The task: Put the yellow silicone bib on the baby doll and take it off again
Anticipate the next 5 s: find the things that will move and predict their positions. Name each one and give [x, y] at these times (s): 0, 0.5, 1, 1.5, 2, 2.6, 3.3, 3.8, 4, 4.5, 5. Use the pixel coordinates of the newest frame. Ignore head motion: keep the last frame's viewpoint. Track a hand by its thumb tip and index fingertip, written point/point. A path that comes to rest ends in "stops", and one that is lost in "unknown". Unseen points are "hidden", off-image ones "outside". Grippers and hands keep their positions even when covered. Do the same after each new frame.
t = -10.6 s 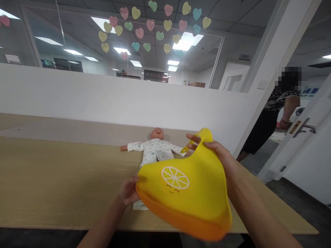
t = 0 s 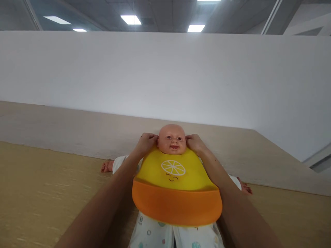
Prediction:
yellow silicone bib with orange pocket: [176, 183] [175, 180] [173, 175] [171, 170] stops
left hand: [157, 138]/[158, 145] [157, 142]/[156, 148] [153, 148]/[154, 142] [153, 150]/[153, 150] [118, 184]/[126, 180] [114, 181]/[124, 168] [115, 176]/[127, 166] [127, 163]/[131, 161] [128, 162]/[132, 162] [127, 163]/[130, 162] [122, 161]/[125, 162]
right hand: [184, 144]/[182, 146] [184, 148]/[180, 148] [188, 150]/[187, 146] [192, 158]/[190, 152] [225, 185]/[215, 179] [221, 188]/[213, 177] [227, 189]/[218, 179] [223, 180]/[218, 173] [222, 178]/[217, 175] [226, 178]/[221, 175] [231, 177]/[225, 175]

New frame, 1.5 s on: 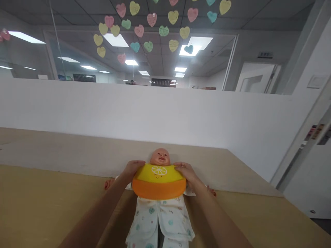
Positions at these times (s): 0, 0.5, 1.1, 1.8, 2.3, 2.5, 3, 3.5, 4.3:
left hand: [147, 165]/[146, 166] [120, 194]/[125, 191] [115, 193]/[123, 183] [116, 189]/[125, 181] [126, 178]/[129, 176] [127, 177]/[129, 178] [126, 178]/[128, 177] [123, 175]/[124, 177] [126, 182]/[128, 177]
right hand: [175, 170]/[173, 166] [197, 190]/[192, 187] [197, 194]/[192, 186] [200, 194]/[195, 188] [198, 187]/[196, 183] [197, 185]/[195, 185] [198, 184]/[197, 184] [201, 183]/[200, 184] [202, 184]/[199, 183]

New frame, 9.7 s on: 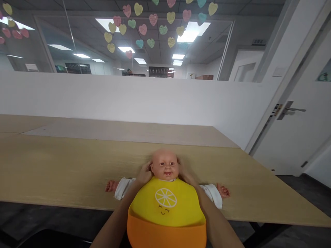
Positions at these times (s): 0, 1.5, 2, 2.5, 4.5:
yellow silicone bib with orange pocket: [165, 214] [163, 208] [164, 208] [163, 206] [178, 202]
left hand: [156, 173]/[160, 166] [152, 170]/[158, 165] [152, 170]/[156, 165] [154, 164]/[151, 162] [119, 187]/[123, 180]

